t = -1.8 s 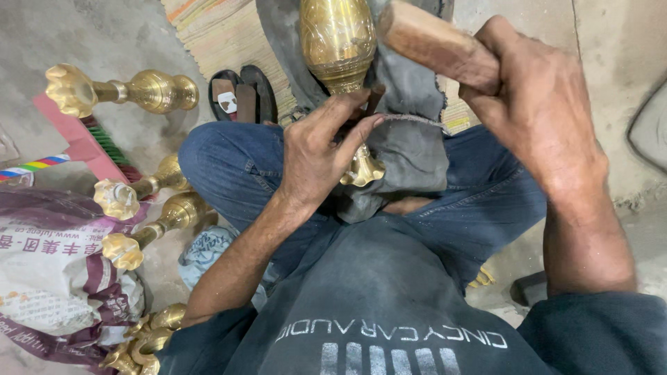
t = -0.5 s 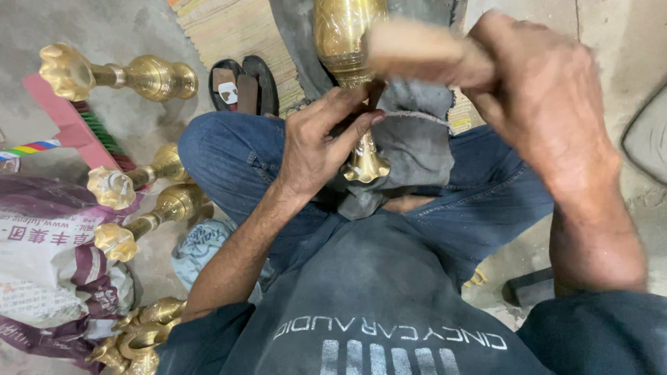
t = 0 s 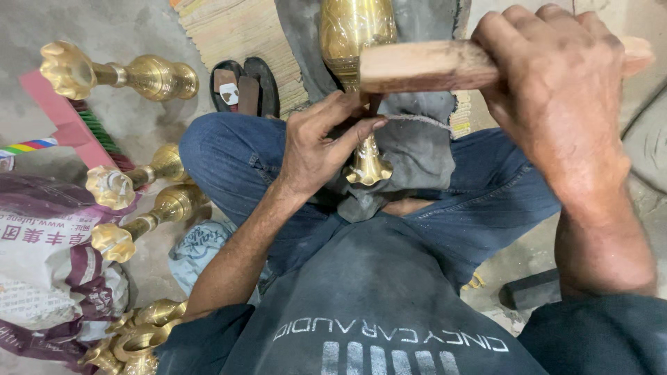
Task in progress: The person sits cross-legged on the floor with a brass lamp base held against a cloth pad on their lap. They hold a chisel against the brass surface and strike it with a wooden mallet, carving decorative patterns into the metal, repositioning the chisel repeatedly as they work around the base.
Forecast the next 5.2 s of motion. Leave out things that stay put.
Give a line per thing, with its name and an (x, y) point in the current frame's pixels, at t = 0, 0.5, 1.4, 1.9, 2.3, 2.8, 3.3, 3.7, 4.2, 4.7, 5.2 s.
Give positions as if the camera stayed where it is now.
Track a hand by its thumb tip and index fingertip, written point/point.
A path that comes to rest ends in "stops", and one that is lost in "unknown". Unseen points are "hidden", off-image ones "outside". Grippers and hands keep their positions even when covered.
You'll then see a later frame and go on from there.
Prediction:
wooden mallet stick: (495, 64) (480, 50) (492, 64) (478, 65) (488, 59) (474, 49) (473, 54) (466, 67) (471, 86) (476, 84) (461, 81)
dark metal chisel: (373, 106) (371, 104) (371, 109) (365, 114) (367, 115) (366, 112) (366, 118) (362, 121) (384, 117) (377, 111) (375, 111)
left hand: (375, 127)/(370, 99) (375, 126)/(368, 101) (377, 128)/(373, 103) (373, 128)/(369, 113) (373, 127)/(373, 107) (373, 132)/(373, 108) (370, 138)/(371, 117) (364, 137)/(361, 116) (387, 136)/(376, 105) (383, 125)/(370, 98) (381, 124)/(367, 101)
right hand: (484, 77)/(500, 53) (475, 76)/(485, 40) (487, 74)/(494, 49) (480, 74)/(486, 51) (491, 70)/(498, 46) (489, 73)/(497, 50) (488, 79)/(497, 52) (466, 82)/(478, 58) (475, 113)/(480, 63) (473, 99)/(480, 69) (466, 97)/(478, 76)

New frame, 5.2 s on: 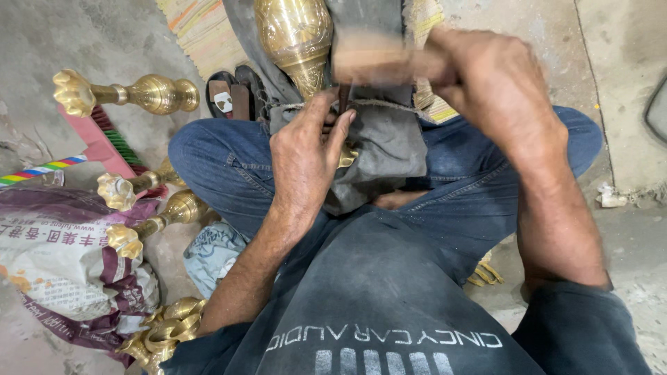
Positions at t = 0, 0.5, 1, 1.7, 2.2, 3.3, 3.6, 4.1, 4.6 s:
wooden mallet stick: (429, 63) (441, 62) (429, 44) (427, 60) (429, 43) (433, 66) (425, 58) (419, 59) (420, 61)
left hand: (351, 114)/(334, 93) (352, 117)/(338, 93) (352, 116)/(338, 90) (352, 120)/(336, 99) (352, 119)/(336, 94) (351, 122)/(335, 100) (350, 123)/(335, 99) (348, 127)/(333, 100) (349, 130)/(337, 105)
right hand: (439, 78)/(444, 54) (433, 72)/(446, 53) (423, 67)/(440, 44) (438, 79)/(444, 53) (431, 69)/(441, 45) (433, 73)/(440, 50) (428, 81)/(433, 52) (425, 83)/(431, 48) (420, 79)/(425, 44)

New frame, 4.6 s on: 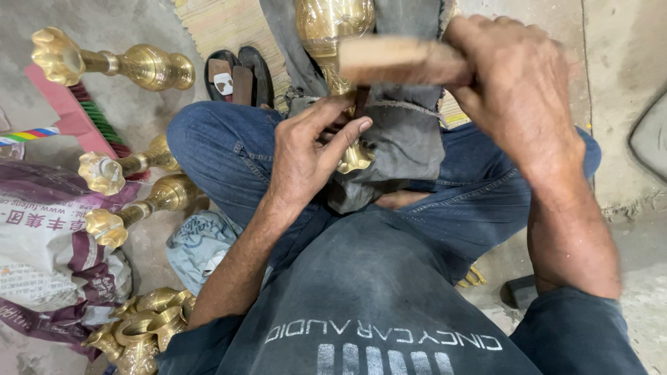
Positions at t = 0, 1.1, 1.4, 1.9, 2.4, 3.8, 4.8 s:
wooden mallet stick: (450, 65) (446, 51) (450, 72) (445, 63) (443, 69) (439, 46) outside
dark metal chisel: (360, 104) (360, 107) (361, 111) (363, 110) (362, 112) (362, 115) (375, 151)
engraved brass lamp base: (333, 52) (333, 52) (333, 52) (333, 52) (333, 52) (333, 52) (351, 42)
left hand: (366, 127)/(355, 100) (366, 131)/(356, 108) (367, 132)/(356, 111) (366, 134)/(363, 112) (367, 137)/(367, 109) (365, 139)/(363, 115) (355, 160)/(370, 144)
right hand: (446, 83)/(459, 48) (447, 78)/(461, 49) (446, 82)/(457, 54) (450, 84)/(456, 53) (452, 94)/(461, 53) (448, 80)/(460, 42) outside

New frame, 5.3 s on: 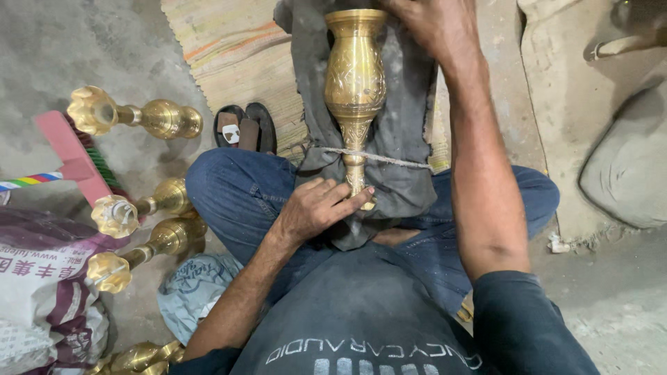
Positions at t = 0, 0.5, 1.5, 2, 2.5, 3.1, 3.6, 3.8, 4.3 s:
wooden mallet stick: (418, 8) (432, 7) (393, 43) (382, 48) (391, 53) (423, 110) (442, 128) (449, 144) (442, 125)
dark metal chisel: (369, 193) (360, 187) (359, 198) (317, 172) (328, 149) (372, 158) (370, 153) (363, 157) (370, 154)
left hand: (353, 204)/(372, 188) (335, 200)/(360, 185) (345, 214)/(360, 196) (310, 182)/(312, 164) (334, 160)/(336, 145) (377, 174)/(369, 150) stops

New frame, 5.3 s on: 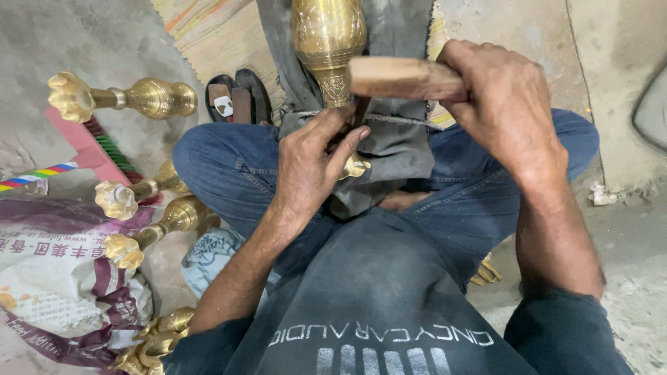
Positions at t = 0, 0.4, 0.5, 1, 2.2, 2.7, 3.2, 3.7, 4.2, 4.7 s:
wooden mallet stick: (443, 81) (448, 83) (437, 54) (442, 83) (430, 43) (441, 73) (435, 75) (425, 63) (446, 74) (432, 51)
dark metal chisel: (360, 112) (359, 114) (359, 114) (359, 117) (355, 116) (352, 125) (349, 124) stops
left hand: (366, 133)/(353, 112) (366, 134)/(353, 111) (366, 135)/(355, 111) (363, 138)/(352, 113) (359, 140)/(353, 115) (357, 139)/(352, 119) (356, 142)/(351, 120) stops
right hand: (440, 96)/(454, 69) (447, 97)/(454, 74) (443, 87)/(463, 59) (449, 99)/(453, 73) (427, 81)/(448, 57) (438, 87)/(432, 53) (435, 89)/(435, 57) (433, 96)/(444, 55) (447, 82)/(440, 56) (441, 82)/(438, 53)

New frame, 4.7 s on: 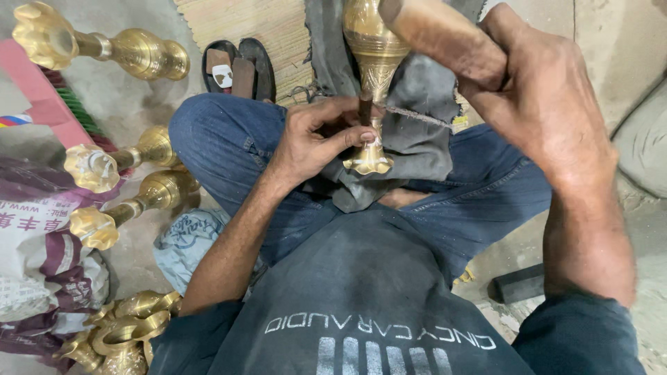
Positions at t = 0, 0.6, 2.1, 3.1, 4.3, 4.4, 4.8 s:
wooden mallet stick: (474, 54) (472, 81) (498, 69) (509, 48) (523, 67) (509, 47) (497, 52)
dark metal chisel: (366, 115) (365, 124) (398, 86) (393, 88) (385, 92) (386, 88) (380, 90)
left hand: (370, 135)/(372, 109) (366, 138)/(366, 118) (394, 113)/(397, 78) (389, 114)/(389, 80) (383, 112)/(385, 80) (381, 112)/(384, 78) (376, 114)/(384, 86)
right hand: (474, 88)/(483, 58) (467, 88)/(476, 62) (496, 89)/(517, 63) (491, 74)/(520, 60) (517, 82)/(525, 57) (514, 80)/(527, 52) (502, 84)/(522, 64)

